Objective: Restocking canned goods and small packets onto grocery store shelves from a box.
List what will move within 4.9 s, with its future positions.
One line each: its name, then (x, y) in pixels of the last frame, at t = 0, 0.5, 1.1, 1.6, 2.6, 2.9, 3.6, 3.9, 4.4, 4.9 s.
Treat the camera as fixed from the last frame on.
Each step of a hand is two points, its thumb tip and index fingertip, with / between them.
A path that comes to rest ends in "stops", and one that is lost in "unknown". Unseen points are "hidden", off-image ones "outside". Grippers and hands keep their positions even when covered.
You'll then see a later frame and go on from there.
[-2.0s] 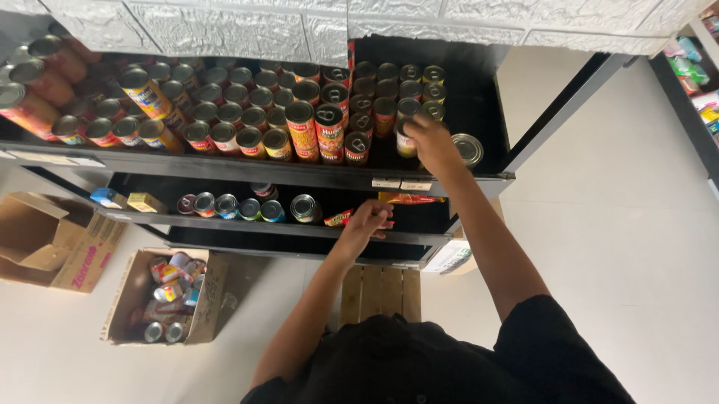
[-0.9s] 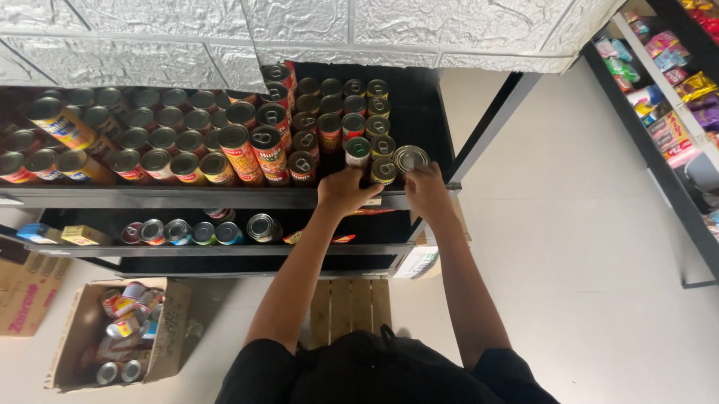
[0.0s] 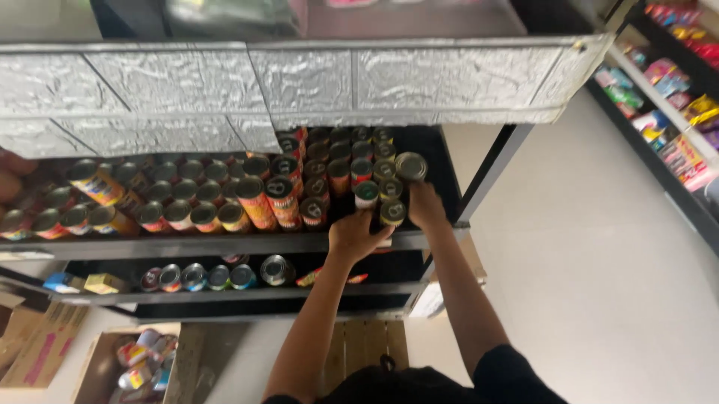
green-labelled wide can: (410, 168) (407, 152) (397, 144) stops
green-labelled pineapple can: (276, 269) (276, 269) (276, 269) (276, 269) (257, 330) (258, 360) (253, 328) (299, 305) (333, 276) (331, 271)
green-labelled pineapple can: hidden hidden hidden hidden (264, 255) (289, 256) (296, 307) (325, 288) (410, 181) (403, 136)
left hand: (394, 228)/(369, 220) (394, 228)/(368, 222) (366, 256)/(353, 240) (293, 361)/(282, 340) (251, 327)/(252, 335) (251, 357)/(250, 367) (242, 323)/(253, 323) (280, 298)/(290, 291) (333, 287)/(327, 259) (328, 282)/(325, 255)
right hand: (411, 196)/(409, 187) (413, 182)/(407, 165) (405, 276)/(393, 271) (300, 308)/(292, 293) (254, 316)/(249, 298) (279, 272)/(281, 247) (314, 285)/(307, 294) (342, 284)/(344, 281) (408, 193)/(422, 173) (389, 140)/(397, 128)

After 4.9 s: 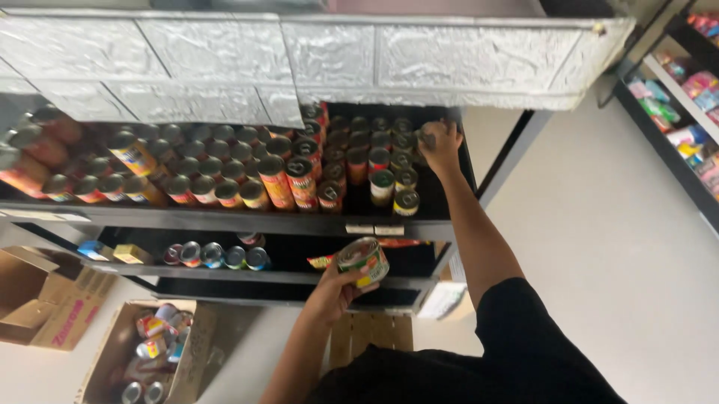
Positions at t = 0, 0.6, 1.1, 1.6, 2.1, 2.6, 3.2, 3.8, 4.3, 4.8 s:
green-labelled pineapple can: (363, 263) (377, 257) (400, 198) (412, 174) (432, 114) (420, 118) (425, 119) (423, 120) (425, 120) (426, 125)
left hand: (363, 271)/(359, 247) (383, 257)/(370, 237) (384, 183)/(388, 184) (399, 169)/(398, 156) (407, 199)/(401, 186) (403, 209)/(397, 193) (404, 205)/(398, 191) (405, 204)/(398, 192) (406, 209)/(399, 192) (404, 212)/(399, 194)
right hand: (418, 142)/(427, 131) (442, 138)/(436, 134) (420, 205)/(419, 180) (416, 180)/(428, 170) (423, 121)/(436, 111) (420, 119)/(431, 106) (420, 123)/(432, 107) (410, 133)/(434, 109) (413, 135)/(453, 107) (414, 136)/(450, 119)

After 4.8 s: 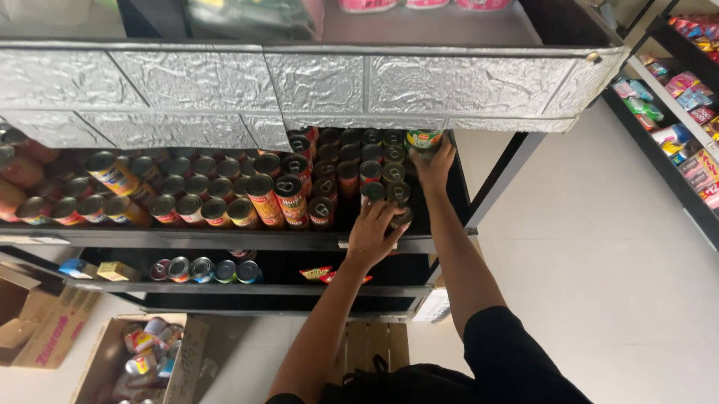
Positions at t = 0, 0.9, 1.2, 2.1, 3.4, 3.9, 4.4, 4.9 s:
left hand: (405, 227)/(400, 209) (403, 227)/(395, 211) (401, 227)/(394, 211) (375, 205)/(359, 185) outside outside outside (129, 383)/(133, 380)
right hand: (412, 150)/(447, 132) (412, 147)/(436, 137) (409, 147)/(435, 136) (409, 206)/(420, 195) (329, 365)/(322, 351) (285, 379)/(280, 377) (309, 374)/(307, 371) (223, 373)/(220, 372)

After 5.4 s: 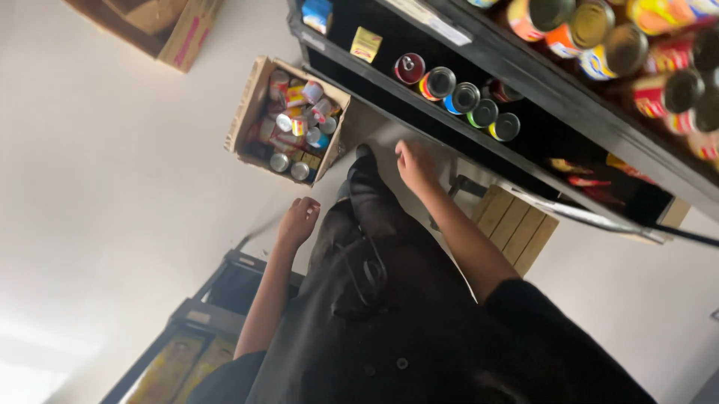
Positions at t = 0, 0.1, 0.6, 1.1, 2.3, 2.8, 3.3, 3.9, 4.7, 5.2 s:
red pull-tab can: (409, 68) (409, 68) (407, 80) (357, 126) (571, 241) outside outside outside outside hidden
left hand: (316, 210)/(316, 208) (314, 211)/(313, 208) (313, 212)/(311, 209) (332, 200)/(319, 192) (563, 260)/(567, 210) (718, 321)/(713, 288) outside outside outside (459, 293)/(451, 289)
right hand: (402, 157)/(400, 152) (392, 132)/(390, 127) (393, 93)/(394, 80) (360, 142)/(353, 134) (570, 244)/(583, 225) outside outside outside outside (561, 272)/(558, 263)

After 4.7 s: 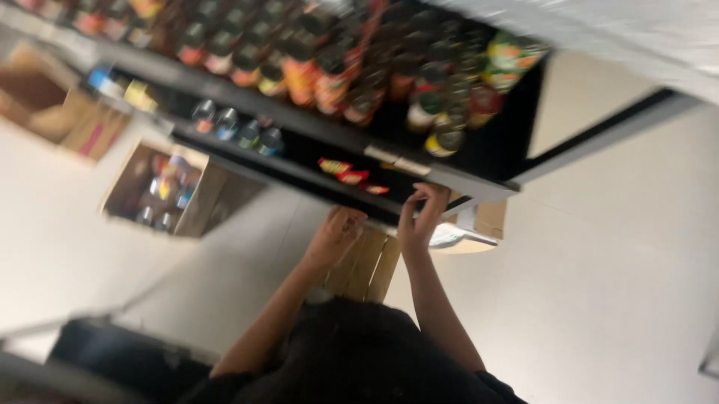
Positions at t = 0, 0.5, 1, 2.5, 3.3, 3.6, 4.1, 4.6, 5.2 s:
cardboard box of cans and packets: (161, 189) (161, 189) (161, 189) (208, 198) (236, 207) (230, 217) (260, 225) (264, 225) (258, 231)
left hand: (359, 228)/(360, 215) (235, 294)/(233, 293) (213, 285)/(210, 285) (193, 278)/(196, 280) (248, 261)/(249, 258) (271, 264)/(267, 252) (193, 224)/(185, 215) (212, 249)/(214, 245) (208, 256)/(208, 257)
right hand: (413, 197)/(416, 185) (286, 244)/(278, 234) (238, 249)/(235, 248) (237, 232)/(239, 232) (282, 213)/(286, 212) (278, 200)/(280, 196) (301, 231)/(310, 232) (309, 229)/(316, 236) (310, 227)/(320, 230)

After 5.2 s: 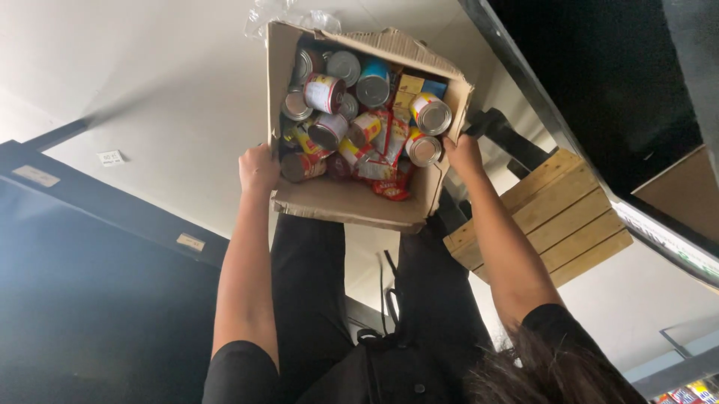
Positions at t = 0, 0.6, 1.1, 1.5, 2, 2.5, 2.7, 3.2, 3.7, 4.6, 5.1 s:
cardboard box of cans and packets: (362, 127) (353, 136) (349, 160) (409, 212) (520, 275) (531, 249) (535, 247) (547, 245) stops
red can with white back label: (327, 131) (327, 131) (327, 131) (327, 131) (327, 131) (327, 131) (327, 131) (448, 172) (473, 190) (593, 242) outside
left hand: (273, 154)/(271, 154) (266, 158)/(261, 161) (244, 191)/(238, 189) (288, 234)/(275, 233) (419, 256)/(400, 259) (459, 226)/(444, 222) (455, 227)/(440, 223) (465, 257)/(486, 235) (475, 260)/(482, 249) (688, 400)/outside outside
right hand: (442, 139)/(453, 146) (436, 142)/(445, 145) (440, 157)/(447, 159) (484, 209)/(483, 216) (556, 288)/(548, 283) (555, 264)/(550, 262) (562, 263)/(557, 257) (512, 234)/(540, 218) (523, 251)/(560, 241) (712, 395)/outside outside

